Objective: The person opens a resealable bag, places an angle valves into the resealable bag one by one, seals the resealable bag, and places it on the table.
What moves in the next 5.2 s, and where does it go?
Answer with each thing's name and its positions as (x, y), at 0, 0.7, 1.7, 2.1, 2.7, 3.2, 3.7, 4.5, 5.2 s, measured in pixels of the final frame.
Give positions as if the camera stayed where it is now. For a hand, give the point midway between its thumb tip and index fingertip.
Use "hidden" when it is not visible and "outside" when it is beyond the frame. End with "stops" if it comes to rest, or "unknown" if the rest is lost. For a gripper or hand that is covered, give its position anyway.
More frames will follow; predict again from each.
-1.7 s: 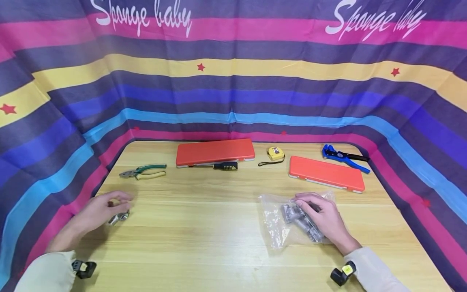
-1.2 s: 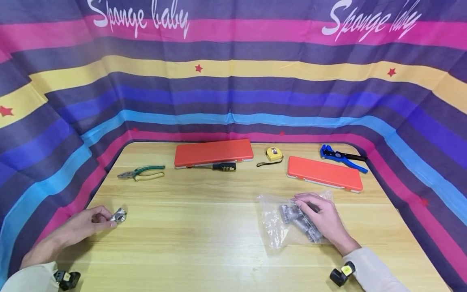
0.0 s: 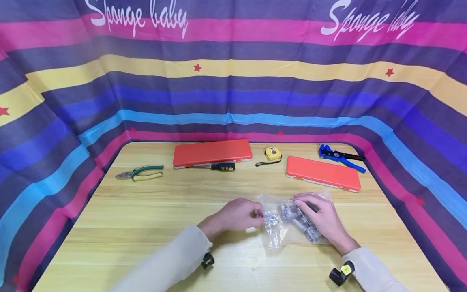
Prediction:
chrome angle valve: (271, 219) (286, 232) hidden hidden hidden hidden hidden hidden hidden
clear resealable plastic bag: (293, 221) (295, 222) (276, 212) (262, 194) (254, 200) (255, 202) (255, 203) (254, 209) (251, 211)
left hand: (263, 226) (269, 239) (236, 206) (231, 171) (227, 179) (225, 180) (231, 182) (241, 190) (241, 191)
right hand: (296, 204) (292, 195) (279, 175) (299, 164) (297, 179) (298, 178) (290, 180) (260, 176) (246, 190)

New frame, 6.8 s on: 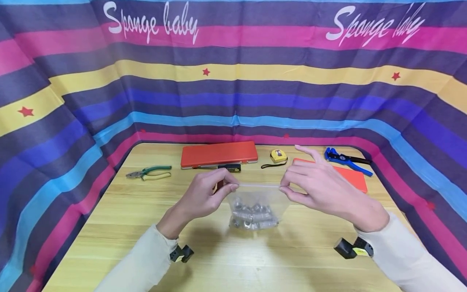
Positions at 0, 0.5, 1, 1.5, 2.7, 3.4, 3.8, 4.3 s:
right hand: (284, 191) (301, 190) (277, 188) (269, 191) (249, 185) (245, 187) (250, 188) (262, 186)

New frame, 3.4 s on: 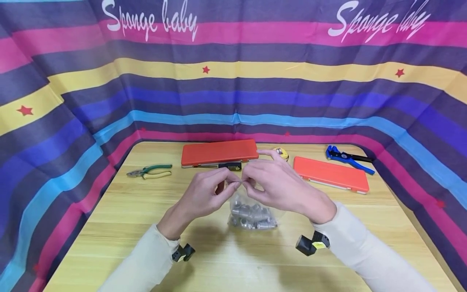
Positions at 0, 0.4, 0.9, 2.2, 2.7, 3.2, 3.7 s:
clear resealable plastic bag: (252, 208) (253, 208) (254, 207) (256, 206) (256, 206) (256, 206) (263, 215)
left hand: (237, 186) (234, 186) (234, 187) (229, 184) (229, 186) (227, 186) (229, 194)
right hand: (245, 187) (250, 188) (262, 186) (292, 188) (300, 186) (299, 184) (304, 189)

